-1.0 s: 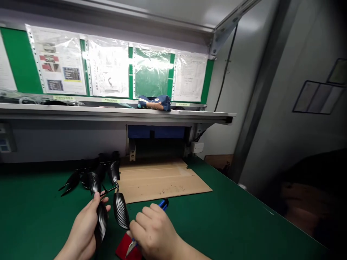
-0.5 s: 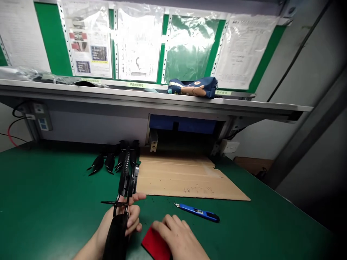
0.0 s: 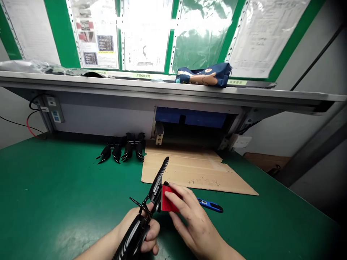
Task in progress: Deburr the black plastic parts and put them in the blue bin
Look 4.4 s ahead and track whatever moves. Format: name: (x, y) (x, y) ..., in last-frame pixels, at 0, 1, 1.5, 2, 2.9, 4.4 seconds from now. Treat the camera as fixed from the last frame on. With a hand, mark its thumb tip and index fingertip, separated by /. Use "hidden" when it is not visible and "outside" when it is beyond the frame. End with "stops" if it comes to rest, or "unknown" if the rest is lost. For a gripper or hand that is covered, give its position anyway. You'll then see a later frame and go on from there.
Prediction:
red sanding pad: (170, 199) (181, 188) (173, 223) (172, 217) (158, 214) (158, 214)
black plastic parts on a sprue: (146, 209) (146, 209) (144, 211) (140, 206) hidden (170, 242)
left hand: (153, 198)/(147, 235) (153, 202)/(167, 220) (154, 203)/(166, 204) (148, 190)/(155, 188) outside (165, 219)/(157, 237)
right hand: (177, 212)/(167, 194) (184, 199)/(174, 188) (190, 229)/(168, 218) (182, 210)/(173, 203) (169, 259)/(175, 259) (189, 228)/(178, 229)

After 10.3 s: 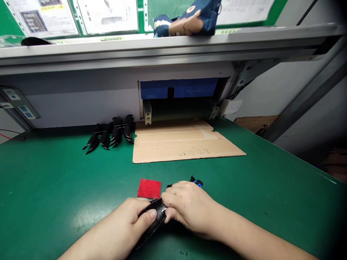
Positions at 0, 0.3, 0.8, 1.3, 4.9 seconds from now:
blue utility knife: (196, 184) (198, 182) (201, 178) (200, 179) outside
pair of curved black plastic parts: (150, 220) (147, 208) (150, 206) (152, 211) hidden
pair of curved black plastic parts: (173, 193) (173, 193) hidden hidden (184, 198)
left hand: (158, 209)/(162, 225) (152, 194)/(160, 206) (153, 191)/(157, 188) (154, 198)/(160, 202) (180, 211)/(184, 187)
right hand: (160, 216)/(173, 212) (176, 206)/(175, 195) (157, 199)/(169, 191) (162, 201)/(169, 198) outside

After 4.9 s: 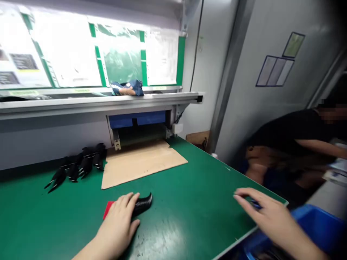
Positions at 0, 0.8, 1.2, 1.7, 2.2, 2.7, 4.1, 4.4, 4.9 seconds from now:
blue utility knife: (255, 204) (128, 194) (120, 197) (118, 188) (135, 183) (137, 185) (134, 185) (136, 184) (137, 187)
pair of curved black plastic parts: (140, 205) (107, 189) (96, 195) (95, 193) (96, 198) (95, 200) (94, 197) (94, 196) (95, 199)
left hand: (135, 216)/(139, 196) (104, 190)/(111, 184) (97, 191)/(103, 189) (96, 194)/(101, 190) (94, 198)/(98, 188) (93, 203)/(97, 191) (91, 193)/(93, 184) (91, 197)/(93, 186) (92, 202)/(93, 189)
right hand: (224, 193)/(223, 191) (107, 205)/(108, 200) (109, 197)/(108, 200) (107, 202)/(112, 189) (109, 202)/(117, 196) (108, 205)/(120, 204) (107, 201)/(115, 198) (108, 201)/(117, 199) (106, 208)/(118, 209)

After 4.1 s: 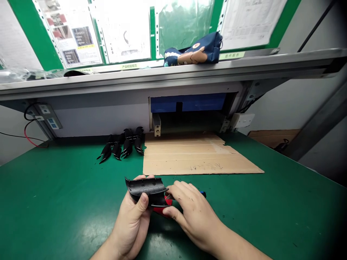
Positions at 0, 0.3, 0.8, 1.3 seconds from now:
pair of curved black plastic parts: (147, 193) (148, 193) (151, 199) (147, 194)
left hand: (144, 188)/(143, 175) (147, 195)/(144, 178) (150, 204)/(146, 183) (143, 195)/(141, 177)
right hand: (165, 206)/(167, 199) (166, 207)/(169, 200) (165, 215)/(172, 215) (172, 208)/(175, 216)

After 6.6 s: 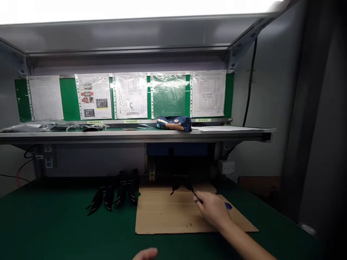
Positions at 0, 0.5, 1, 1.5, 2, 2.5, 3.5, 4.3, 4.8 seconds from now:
blue utility knife: hidden outside (168, 250) stops
red sanding pad: hidden outside outside outside (155, 252) outside outside outside (156, 247)
black plastic parts on a sprue: (183, 185) (161, 212) (123, 256) outside outside outside outside outside outside
right hand: (196, 196)/(197, 201) outside/(167, 241) outside outside (157, 259)/(149, 259) outside/(148, 258) outside outside outside/(151, 254)

